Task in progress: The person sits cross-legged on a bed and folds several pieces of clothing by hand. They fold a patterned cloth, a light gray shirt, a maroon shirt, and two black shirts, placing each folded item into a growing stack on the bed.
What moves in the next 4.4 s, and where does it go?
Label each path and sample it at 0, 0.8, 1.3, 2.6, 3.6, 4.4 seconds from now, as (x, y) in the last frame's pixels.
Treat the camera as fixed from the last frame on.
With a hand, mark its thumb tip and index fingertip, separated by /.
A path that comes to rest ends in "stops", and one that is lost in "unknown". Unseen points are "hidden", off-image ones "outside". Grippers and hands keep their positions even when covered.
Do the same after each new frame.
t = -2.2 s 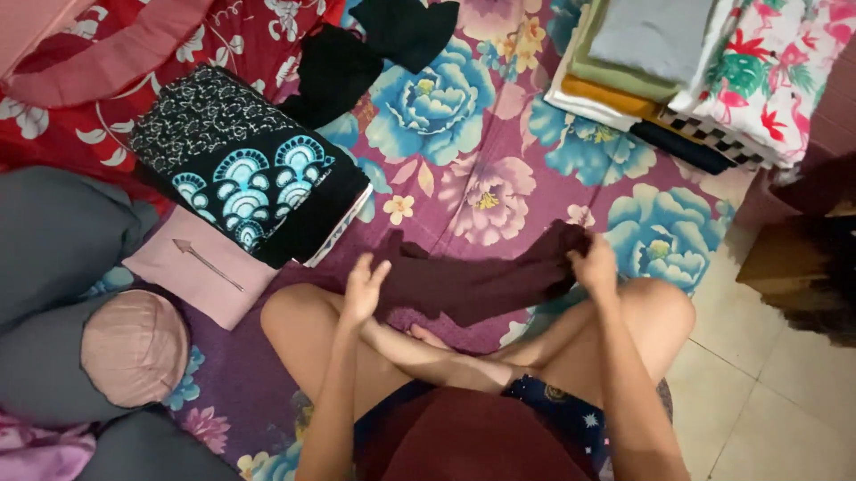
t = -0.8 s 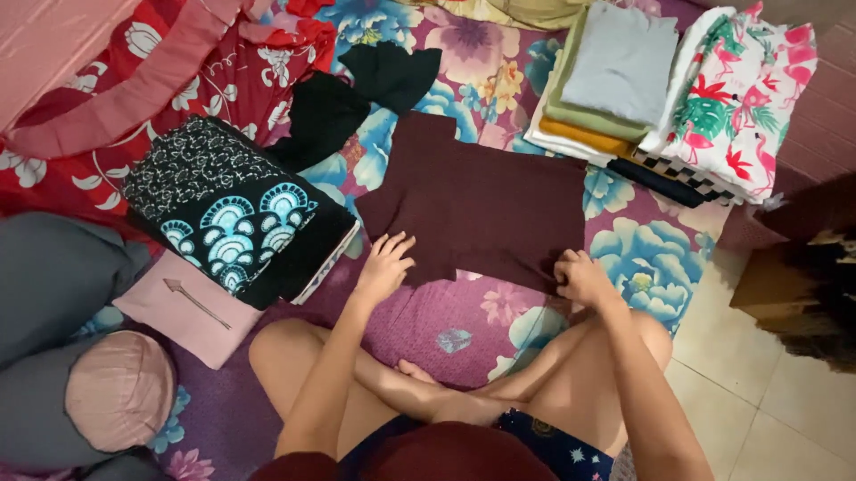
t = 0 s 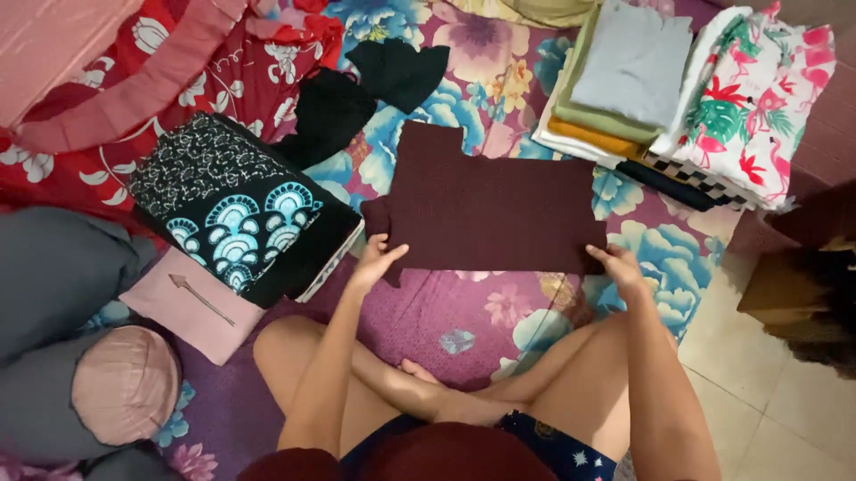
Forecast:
maroon shirt: (484, 211) (482, 227) (489, 243) (491, 262) stops
left hand: (407, 244)/(388, 238) (386, 281)/(377, 279) (386, 237)/(385, 231) (391, 266)/(401, 255) (390, 222)/(385, 215) (408, 268)/(395, 260)
right hand: (585, 245)/(595, 248) (601, 280)/(608, 268) (597, 248)/(604, 234) (603, 261)/(600, 253) (584, 255)/(601, 254) (585, 274)/(605, 257)

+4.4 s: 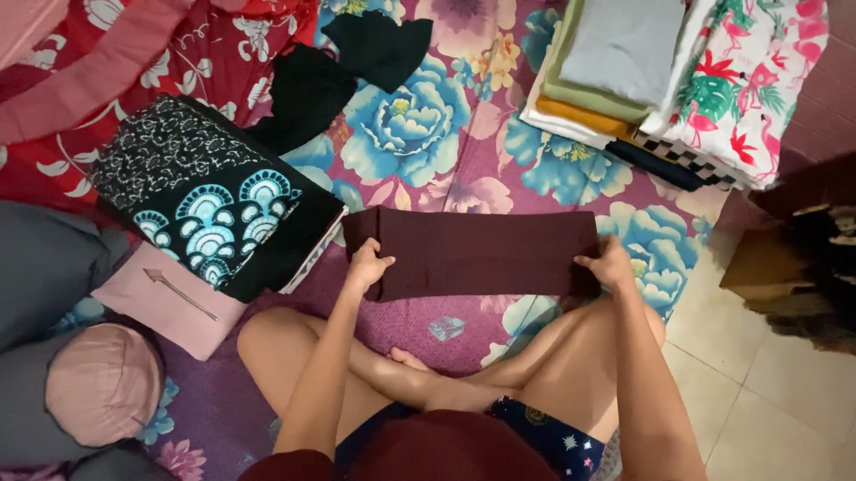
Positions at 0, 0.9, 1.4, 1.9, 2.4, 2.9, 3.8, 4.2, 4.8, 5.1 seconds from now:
maroon shirt: (479, 253) (477, 252) (477, 251) (477, 251) (474, 251) (415, 248) (412, 252) (401, 224) (431, 278) (442, 280)
left hand: (394, 258)/(381, 249) (393, 248)/(381, 247) (388, 249)/(376, 245) (378, 240)/(373, 243) (430, 255)/(422, 228) (379, 217)/(414, 221) (384, 258)/(370, 243) (362, 196)/(390, 214) (396, 271)/(388, 266) (411, 264)/(403, 260)
right hand: (574, 259)/(595, 240) (572, 260)/(587, 248) (585, 243)/(595, 242) (596, 233)/(600, 238) (562, 250)/(579, 250) (455, 247)/(463, 226) (450, 256)/(461, 239) (422, 281)/(419, 255) (466, 270)/(469, 268) (479, 253)/(485, 255)

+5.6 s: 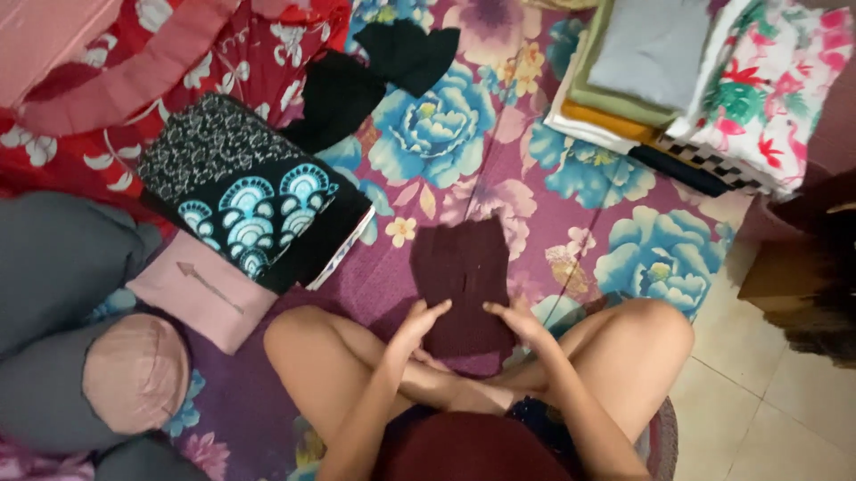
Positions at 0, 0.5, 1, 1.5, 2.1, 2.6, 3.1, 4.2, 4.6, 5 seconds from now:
maroon shirt: (463, 286) (523, 271) outside (645, 55) (655, 61) stops
black short-sleeved shirt: (408, 53) (408, 53) (408, 53) (408, 53) (409, 49) (448, 130) (484, 261) (482, 280) (485, 277) (482, 267)
left hand: (455, 300)/(434, 298) (497, 252)/(498, 241) outside (575, 83)/(576, 72) (423, 111)/(419, 90) (468, 219)/(474, 202) (476, 267)/(479, 255) (391, 244)/(378, 230) (412, 288)/(417, 266) (414, 197)/(418, 191)
right hand: (472, 304)/(491, 290) (567, 262)/(557, 245) (731, 18)/outside (653, 92)/(663, 72) (453, 177)/(440, 143) (510, 160)/(509, 160) (527, 279)/(549, 231) (576, 253)/(585, 245) (576, 253)/(557, 218) (567, 241)/(574, 221)

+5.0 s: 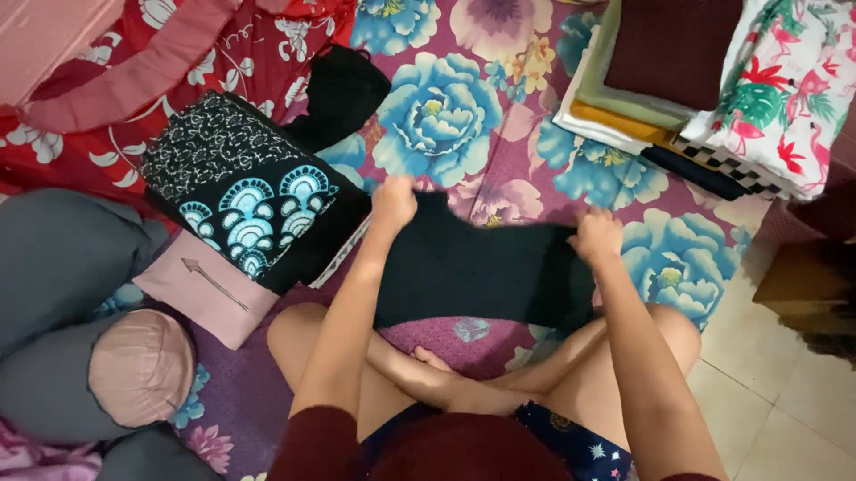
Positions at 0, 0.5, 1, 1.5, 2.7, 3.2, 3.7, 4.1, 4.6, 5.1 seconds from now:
black short-sleeved shirt: (479, 267) (487, 216) (483, 220) (486, 241) (482, 223) (477, 224) (473, 246) (475, 236) (472, 230) (478, 256)
left hand: (411, 194)/(415, 188) (430, 207)/(414, 164) (401, 262)/(384, 252) (392, 310)/(390, 296) (381, 241)/(374, 235) (382, 265)/(375, 256) (387, 260)/(383, 259) (411, 203)/(412, 197) (404, 199)/(393, 175) (399, 260)/(396, 255)
right hand: (570, 240)/(577, 220) (568, 224)/(580, 200) (575, 267)/(577, 251) (592, 293)/(580, 288) (594, 248)/(605, 236) (585, 259)/(578, 247) (582, 257)/(587, 256) (567, 212)/(555, 188) (575, 222)/(577, 212) (584, 248)/(579, 243)

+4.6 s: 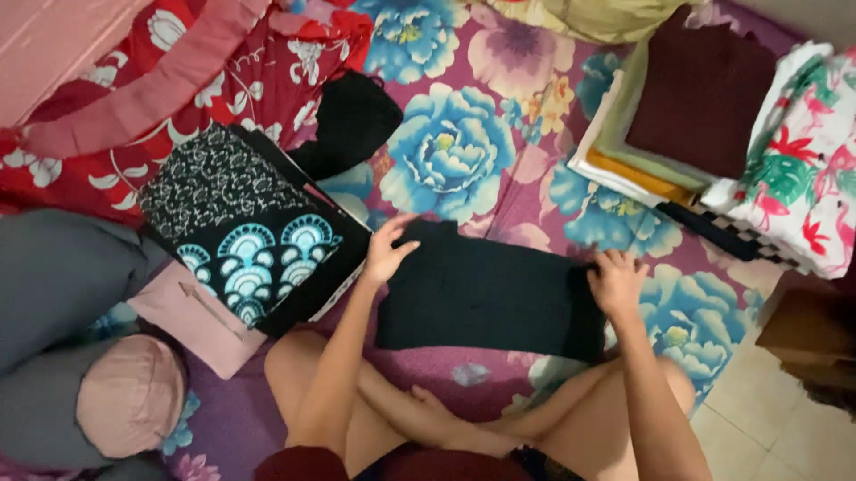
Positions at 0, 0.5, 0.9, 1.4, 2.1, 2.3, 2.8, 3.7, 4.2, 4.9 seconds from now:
black short-sleeved shirt: (488, 294) (493, 307) (494, 306) (544, 311) (479, 308) (478, 310) (491, 276) (507, 313) (735, 77) (685, 101)
left hand: (417, 244)/(407, 217) (408, 306)/(405, 299) (417, 315)/(420, 303) (467, 307)/(470, 292) (445, 307)/(428, 285) (445, 294)/(445, 299) (458, 277)/(466, 275) (478, 296)/(471, 281) (679, 78)/(703, 29) (593, 150)/(599, 134)
right hand: (590, 275)/(593, 265) (598, 303)/(593, 298) (580, 303)/(599, 299) (633, 296)/(651, 290) (508, 314)/(528, 301) (491, 318)/(505, 301) (480, 344)/(476, 334) (538, 329)/(550, 306) (794, 122)/(816, 79) (704, 155)/(716, 136)

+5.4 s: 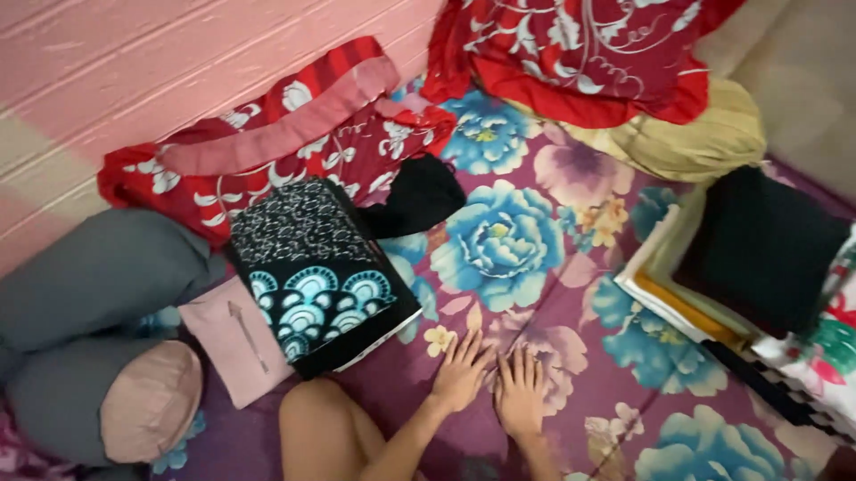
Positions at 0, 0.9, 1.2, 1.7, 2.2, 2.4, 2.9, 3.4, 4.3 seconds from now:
black top with thin straps: (419, 195) (419, 195) (422, 200) (488, 255) (501, 412) (507, 412) (499, 464) outside (499, 449)
left hand: (490, 369)/(498, 342) (441, 245)/(439, 223) (437, 246)/(439, 227) (483, 306)/(489, 292) (524, 462)/(528, 429) (503, 404)/(501, 400) (412, 441)/(417, 426) (502, 421)/(531, 398) (428, 401)/(430, 396)
right hand: (497, 377)/(499, 350) (457, 246)/(451, 227) (460, 249)/(453, 229) (501, 326)/(505, 312) (550, 441)/(572, 430) (558, 432)/(565, 423) (573, 429)/(590, 424) (521, 474)/(538, 432) (562, 479)/(563, 473)

